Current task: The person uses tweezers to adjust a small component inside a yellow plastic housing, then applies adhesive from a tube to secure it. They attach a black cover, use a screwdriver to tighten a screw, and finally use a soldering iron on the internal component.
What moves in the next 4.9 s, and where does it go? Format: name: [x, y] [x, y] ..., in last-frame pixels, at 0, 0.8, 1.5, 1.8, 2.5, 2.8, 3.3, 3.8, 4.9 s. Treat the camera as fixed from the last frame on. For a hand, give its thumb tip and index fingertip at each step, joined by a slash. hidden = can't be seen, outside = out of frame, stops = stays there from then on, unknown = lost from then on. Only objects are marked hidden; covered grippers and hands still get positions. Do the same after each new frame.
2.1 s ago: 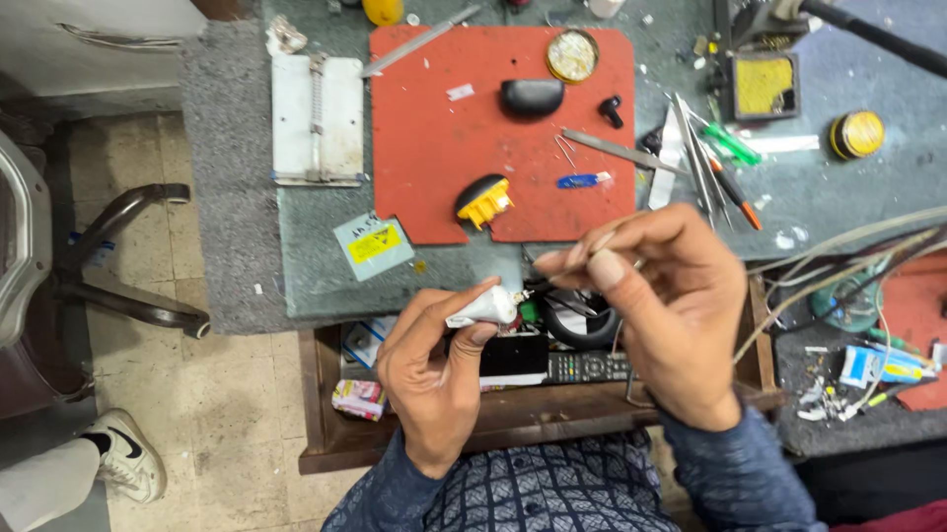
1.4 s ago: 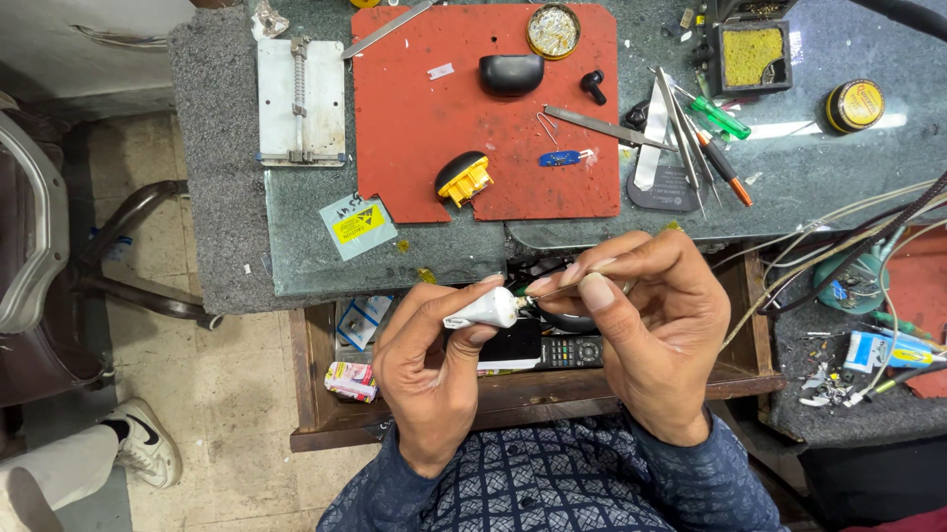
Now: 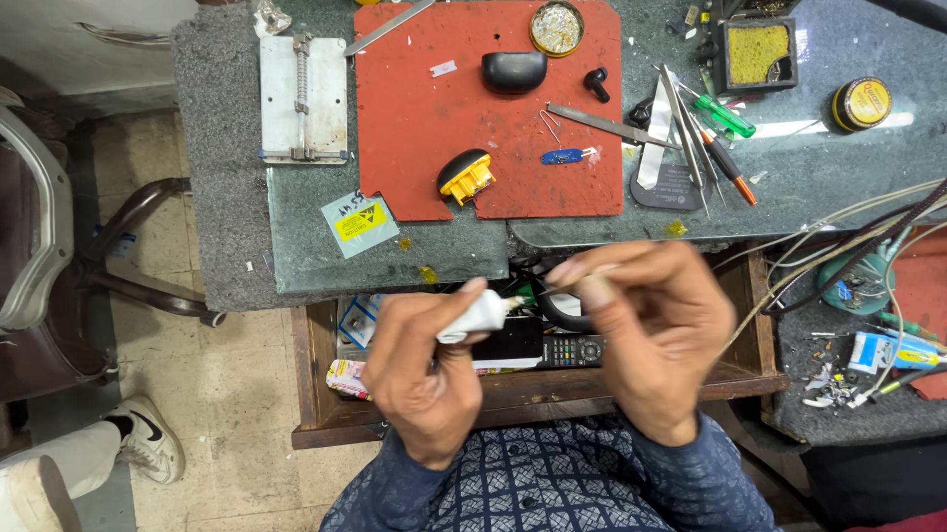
white glue tube: [479, 315] [475, 308] [474, 311] [479, 311] [504, 306] [510, 306] [516, 310] [491, 308] [468, 294]
thin metal needle: [559, 288] [542, 300] [539, 303] [548, 300] [549, 286] [551, 280] [575, 267] [629, 235] hidden
left hand: [459, 314]/[460, 280] [484, 308]/[482, 280] [484, 312]/[480, 283] [488, 312]/[481, 280] [509, 319]/[498, 282] [517, 320]/[499, 281] [521, 323]/[502, 284] [493, 310]/[497, 292] [466, 309]/[472, 281]
right hand: [607, 272]/[624, 282] [586, 296]/[606, 289] [579, 300]/[600, 294] [562, 304]/[602, 290] [552, 300]/[599, 301] [547, 293]/[595, 301] [577, 273]/[622, 281] [641, 233]/[679, 246] [685, 376]/[703, 348]

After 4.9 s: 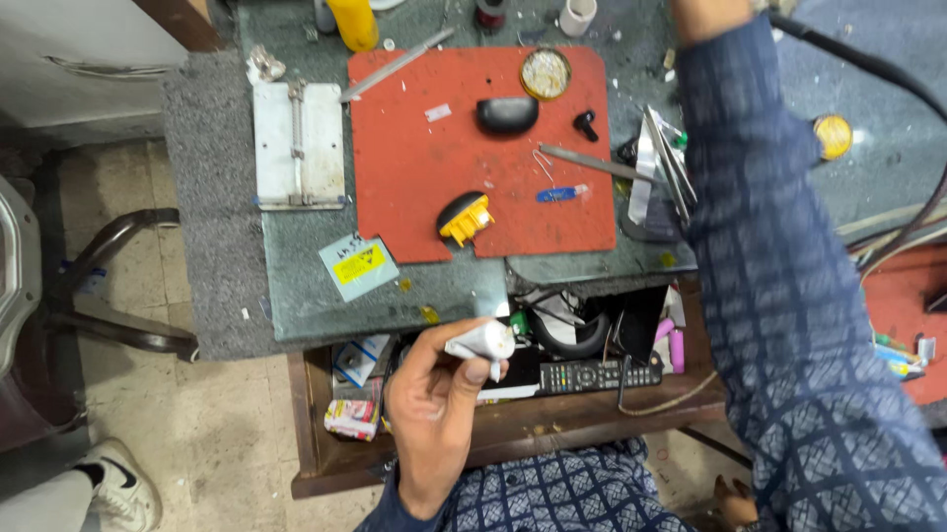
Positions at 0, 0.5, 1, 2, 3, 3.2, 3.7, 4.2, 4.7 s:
white glue tube: [484, 343] [437, 318] [449, 290] [626, 234] [552, 203] [521, 197] [509, 203] stops
left hand: [484, 360]/[485, 328] [439, 333]/[435, 303] [443, 309]/[441, 292] [474, 260]/[475, 195] [472, 229]/[439, 175] [472, 231]/[433, 178] stops
right hand: [681, 396]/[696, 368] [685, 441]/[677, 417] [700, 199]/[698, 164] [636, 245]/[643, 215] [555, 213]/[562, 184] [523, 208]/[528, 171] [510, 212]/[514, 176] stops

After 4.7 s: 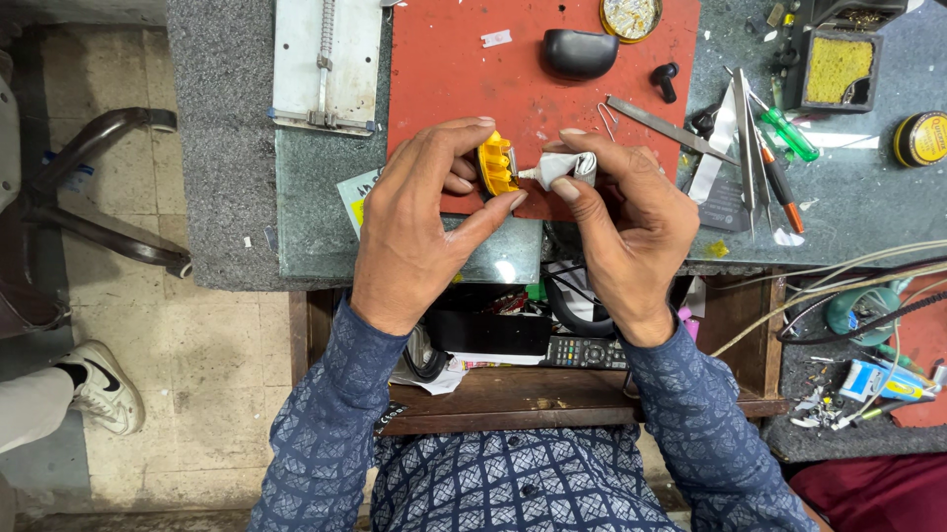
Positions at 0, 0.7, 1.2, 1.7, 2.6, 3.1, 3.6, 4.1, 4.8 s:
right hand: [563, 178]/[573, 137] [563, 180]/[572, 143] [565, 185]/[575, 153] [561, 184]/[567, 154] [559, 180]/[569, 147] [562, 182]/[571, 149] [568, 180]/[576, 159] [562, 186]/[569, 158] [562, 184]/[565, 159]

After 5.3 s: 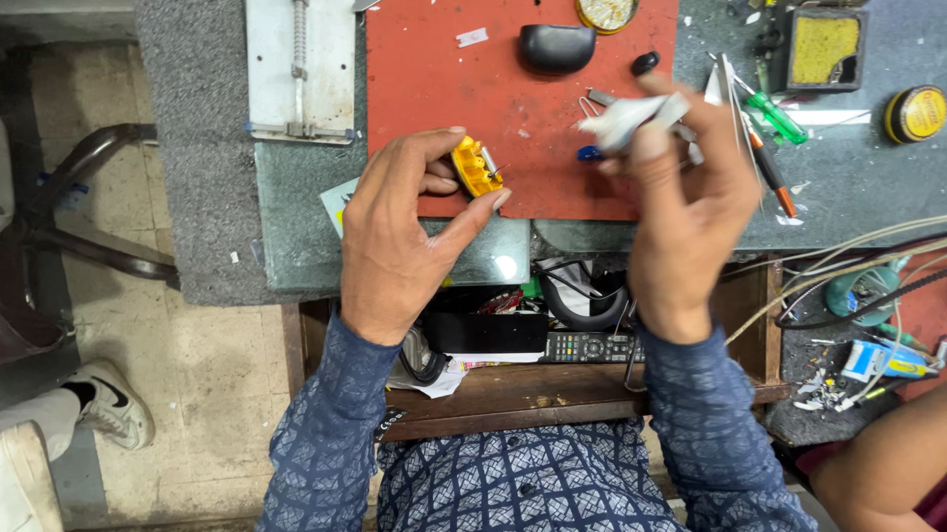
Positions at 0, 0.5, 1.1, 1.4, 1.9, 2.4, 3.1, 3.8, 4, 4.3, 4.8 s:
white glue tube: [629, 120] [666, 72] [710, 16] stops
yellow earbud case housing with black lid: [476, 167] [480, 171] [486, 176] [498, 208] [494, 188] [535, 175] [534, 173] [539, 186] [539, 186] [539, 188] [540, 209]
small blue circuit board: [590, 154] [590, 154] [607, 153] [582, 223] [662, 481] [644, 190] [601, 184] [579, 188] [580, 188] [583, 191] [586, 222]
left hand: [496, 196]/[456, 138] [496, 204]/[462, 133] [508, 214]/[469, 127] [518, 248]/[482, 158] [520, 230]/[481, 137] [556, 220]/[527, 122] [534, 197]/[527, 126] [542, 218]/[527, 151] [544, 221]/[526, 149] [541, 217]/[529, 146] [518, 199]/[528, 175]

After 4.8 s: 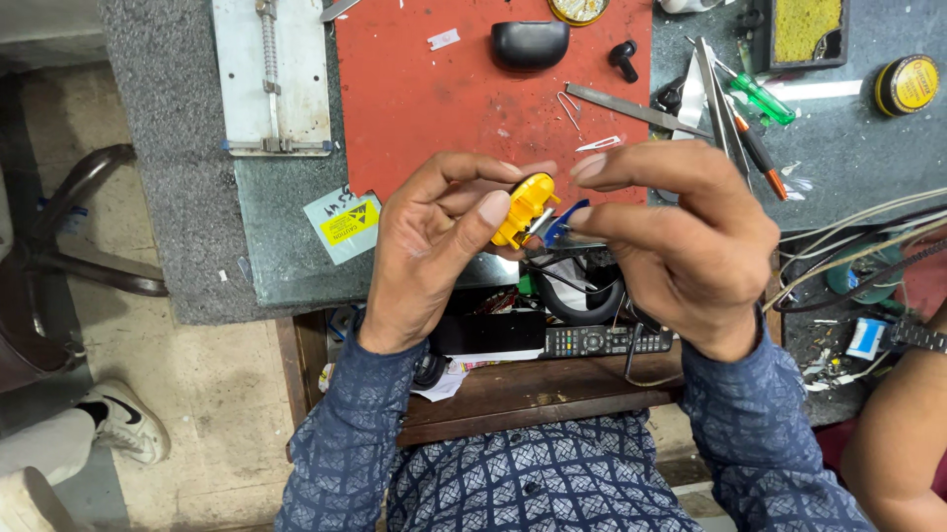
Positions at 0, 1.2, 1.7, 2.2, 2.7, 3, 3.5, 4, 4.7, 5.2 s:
small blue circuit board: [565, 223] [549, 237] [548, 237] [549, 235] [552, 233] [555, 234] [558, 238] [563, 241] [560, 238] [564, 231]
left hand: [499, 202]/[508, 176] [513, 205]/[524, 186] [511, 207]/[522, 188] [513, 207]/[524, 188] [516, 210]/[525, 188] [521, 218]/[525, 188] [524, 233]/[524, 200] [533, 244]/[527, 207] [530, 244]/[524, 203] [534, 242]/[529, 199]
right hand: [581, 212]/[590, 211] [564, 236]/[561, 234] [564, 235]/[557, 234] [567, 236]/[560, 235] [570, 238]/[560, 234] [575, 240]/[561, 236] [579, 251]/[565, 241] [589, 251]/[570, 240] [583, 239]/[568, 238] [573, 236]/[573, 234]

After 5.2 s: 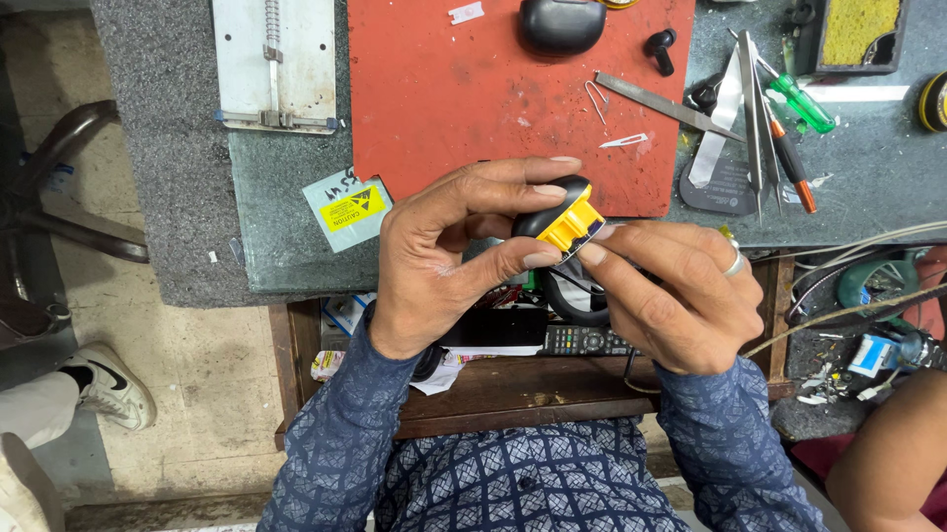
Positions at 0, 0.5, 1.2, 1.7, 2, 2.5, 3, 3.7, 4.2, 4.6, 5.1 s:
yellow earbud case housing with black lid: [559, 217] [565, 215] [560, 221] [559, 223] [584, 267] [643, 375] [665, 400] [661, 388] [656, 382] [661, 378] [655, 372]
small blue circuit board: [582, 242] [584, 239] [573, 248] [572, 250] [595, 297] [647, 409] [672, 439] [670, 428] [653, 421] [661, 417] [657, 408]
left hand: [550, 255]/[548, 208] [565, 268]/[560, 189] [558, 271]/[552, 189] [559, 274]/[555, 203] [579, 310]/[591, 245] [626, 427]/[667, 374] [659, 459]/[680, 398] [660, 451]/[673, 392] [633, 422]/[638, 339] [639, 423]/[644, 346] [643, 425]/[649, 352]
right hand: [589, 247]/[592, 249] [606, 242]/[599, 242] [609, 241]/[626, 222] [606, 241]/[617, 235] [630, 279]/[661, 217] [657, 376]/[690, 318] [681, 406]/[700, 343] [668, 389]/[674, 326] [668, 420]/[718, 351] [672, 406]/[719, 342] [663, 389]/[696, 330]

